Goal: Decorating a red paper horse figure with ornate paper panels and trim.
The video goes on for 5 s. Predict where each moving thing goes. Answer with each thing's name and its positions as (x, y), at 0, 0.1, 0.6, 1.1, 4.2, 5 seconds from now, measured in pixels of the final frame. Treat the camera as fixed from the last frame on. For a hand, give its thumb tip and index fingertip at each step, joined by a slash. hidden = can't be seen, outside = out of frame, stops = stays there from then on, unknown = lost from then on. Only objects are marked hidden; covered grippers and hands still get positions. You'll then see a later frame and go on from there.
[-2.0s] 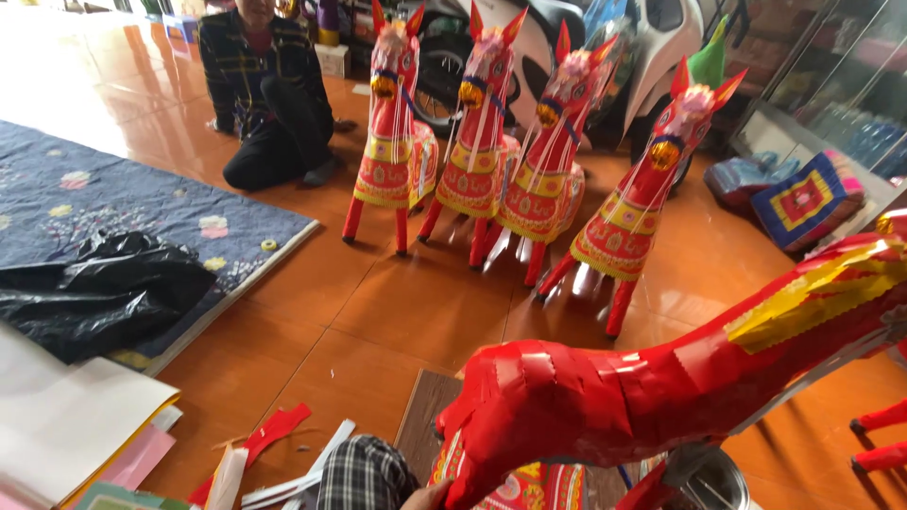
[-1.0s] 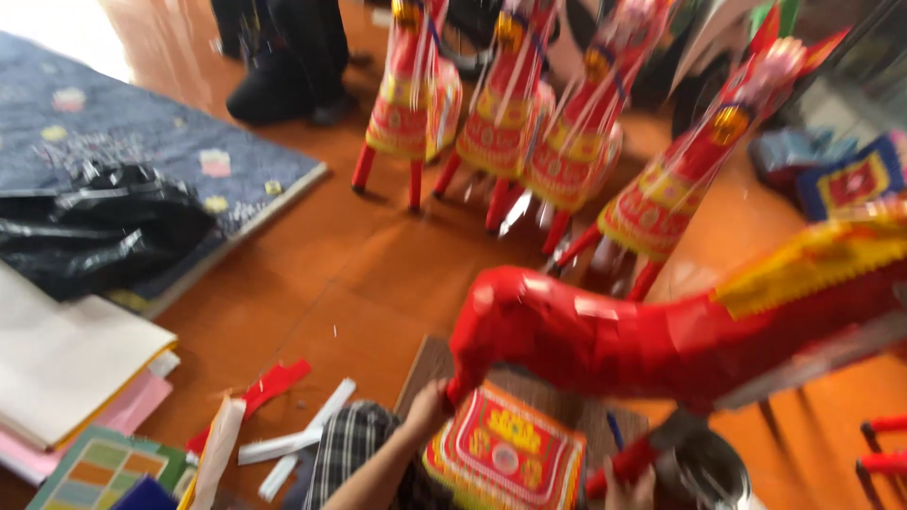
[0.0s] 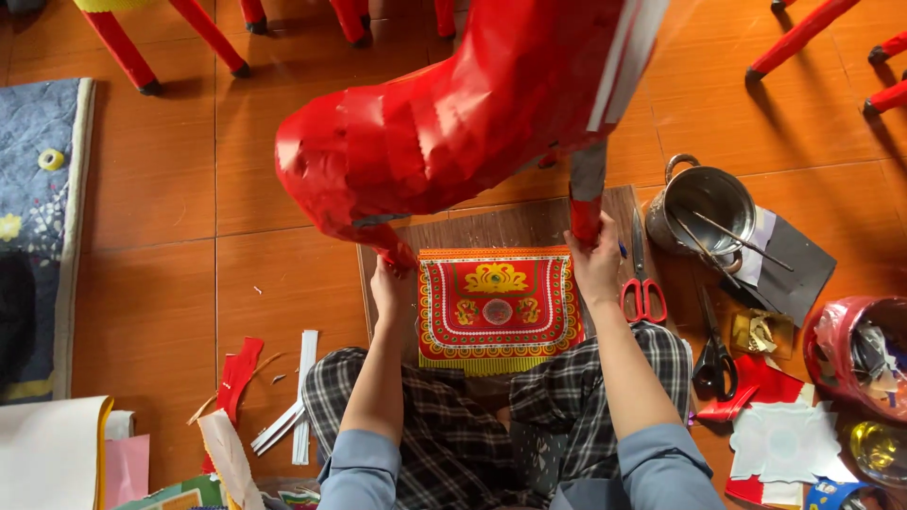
wooden glue stick: (699, 242) (699, 242) (699, 242) (699, 242) (688, 234) (661, 227)
left hand: (413, 270)/(395, 255) (414, 270)/(396, 255) (410, 269)/(394, 256) (411, 275)/(379, 256) (407, 303)/(410, 302) (430, 311)/(430, 300)
right hand: (565, 232)/(590, 210) (561, 232)/(586, 207) (560, 237)/(583, 211) (557, 245)/(589, 214) (696, 250)/(691, 235) (642, 263)/(649, 254)

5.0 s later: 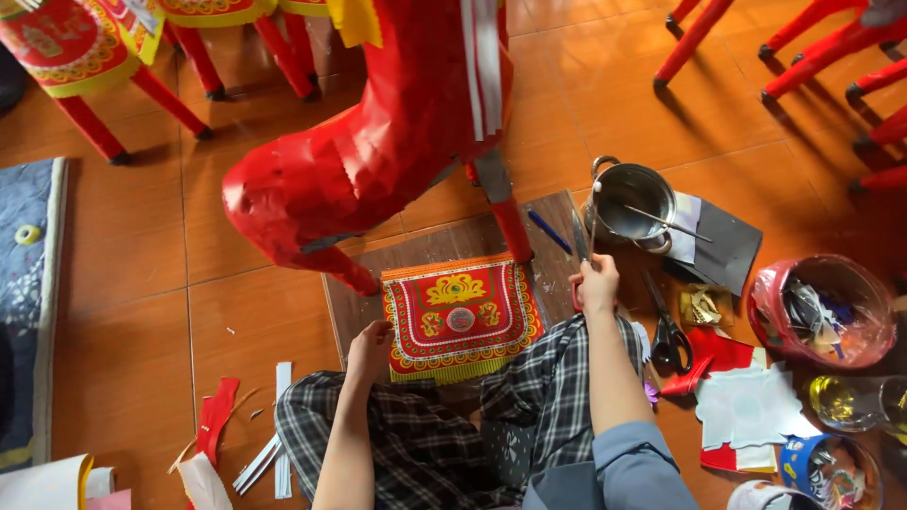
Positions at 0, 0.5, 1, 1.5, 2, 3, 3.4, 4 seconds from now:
wooden glue stick: (592, 227) (552, 232) (535, 288) (502, 327) (537, 306) (617, 232) stops
left hand: (393, 334)/(392, 325) (394, 340)/(393, 332) (410, 361)/(409, 325) (408, 371)/(405, 335) (410, 362)/(407, 332) (409, 374)/(403, 334) (411, 373)/(404, 333) (404, 336)/(399, 322)
right hand: (583, 263)/(589, 253) (585, 262)/(580, 253) (549, 284)/(542, 277) (516, 323)/(508, 322) (558, 317)/(550, 308) (523, 223)/(542, 202) (519, 224)/(510, 206) (558, 269)/(571, 246)

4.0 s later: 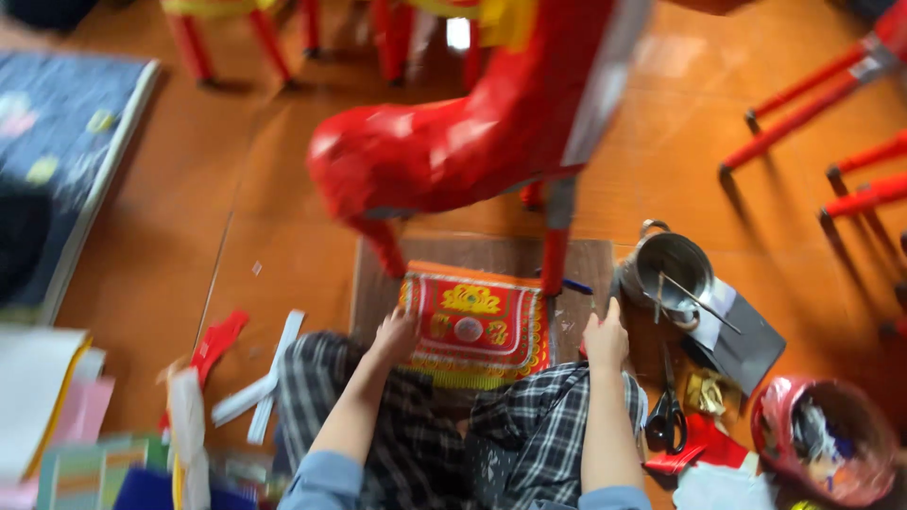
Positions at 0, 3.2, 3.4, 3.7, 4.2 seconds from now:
grey paper cutout: hidden (186, 448) (302, 404) (437, 343) (426, 347)
stack of grey paper cutouts: hidden (185, 453) (301, 408) (435, 347) (427, 351)
left hand: (424, 329)/(422, 315) (201, 461)/(194, 440) (324, 406)/(322, 389) (437, 383)/(441, 368) (441, 377)/(437, 378)

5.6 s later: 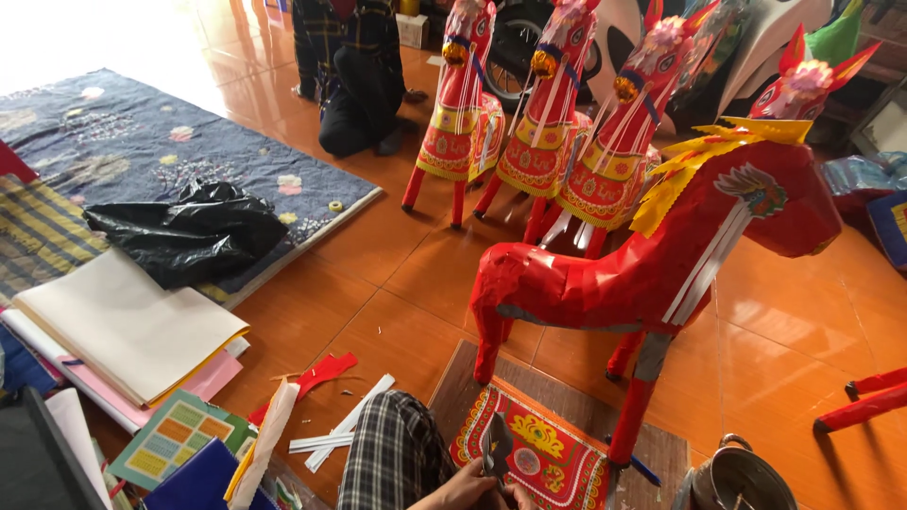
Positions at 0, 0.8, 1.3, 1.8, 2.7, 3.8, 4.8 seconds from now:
grey paper cutout: (496, 446) (500, 446) (542, 466) (529, 484) (526, 480) (535, 478) (540, 491)
stack of grey paper cutouts: (495, 449) (498, 449) (474, 437) (331, 500) hidden hidden hidden
left hand: (497, 481)/(509, 470) (500, 481)/(511, 465) (484, 465)/(487, 454) (338, 456)/(339, 473) (528, 446)/(519, 438) (533, 452)/(547, 448) (532, 480)/(552, 455)

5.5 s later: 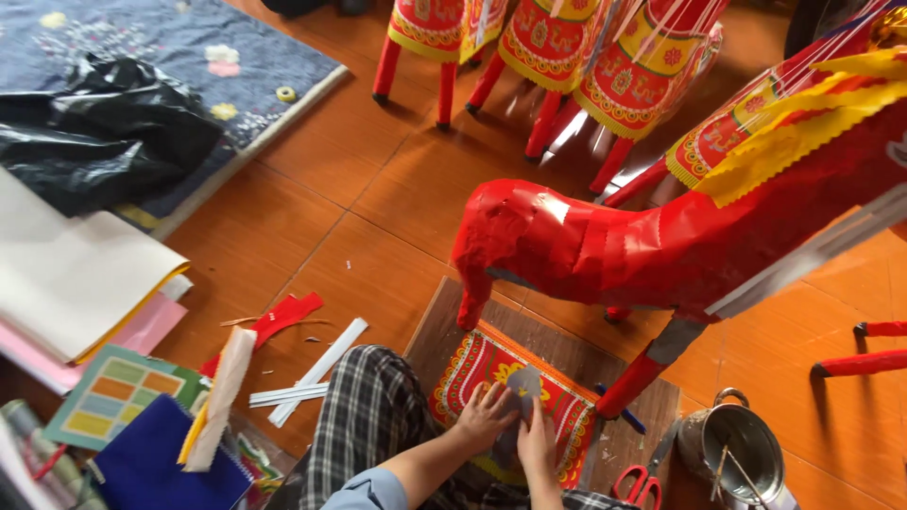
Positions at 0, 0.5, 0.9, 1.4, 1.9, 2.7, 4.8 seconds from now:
ornate red and gold paper panel: (510, 404) (517, 406) (532, 407) (533, 419) (526, 427) (516, 429) (502, 493)
grey paper cutout: (519, 404) (515, 405) (535, 424) (528, 422) (522, 425) (494, 424) (493, 507)
left hand: (507, 428)/(521, 410) (456, 388)/(447, 373) (477, 389)/(470, 385) (489, 395)/(477, 378) (479, 396)/(477, 373) (469, 374)/(473, 374) (444, 438)/(473, 444)
right hand: (522, 420)/(537, 395) (499, 453)/(496, 428) (484, 457)/(484, 425) (482, 444)/(482, 452) (489, 451)/(492, 442) (440, 461)/(437, 446) unknown

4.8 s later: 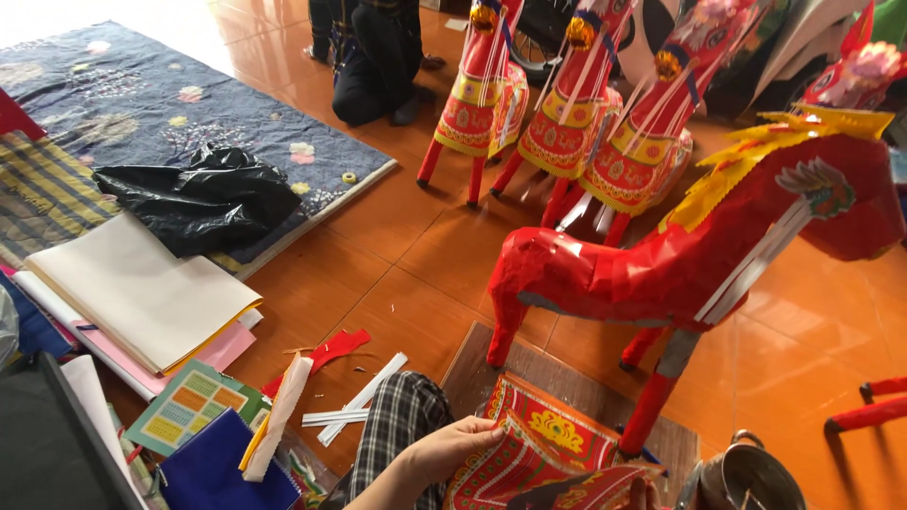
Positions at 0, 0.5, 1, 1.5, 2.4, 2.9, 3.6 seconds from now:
ornate red and gold paper panel: (553, 484) (569, 472) (587, 457) (563, 367) (595, 334) stops
grey paper cutout: (546, 497) (566, 472) (581, 457) (560, 364) (595, 334) stops
left hand: (502, 434)/(524, 446) (497, 419)/(504, 417) (494, 373)/(494, 376) (495, 283)/(492, 284) (516, 280)/(506, 276) (603, 281)/(582, 255) (605, 280)/(582, 259)

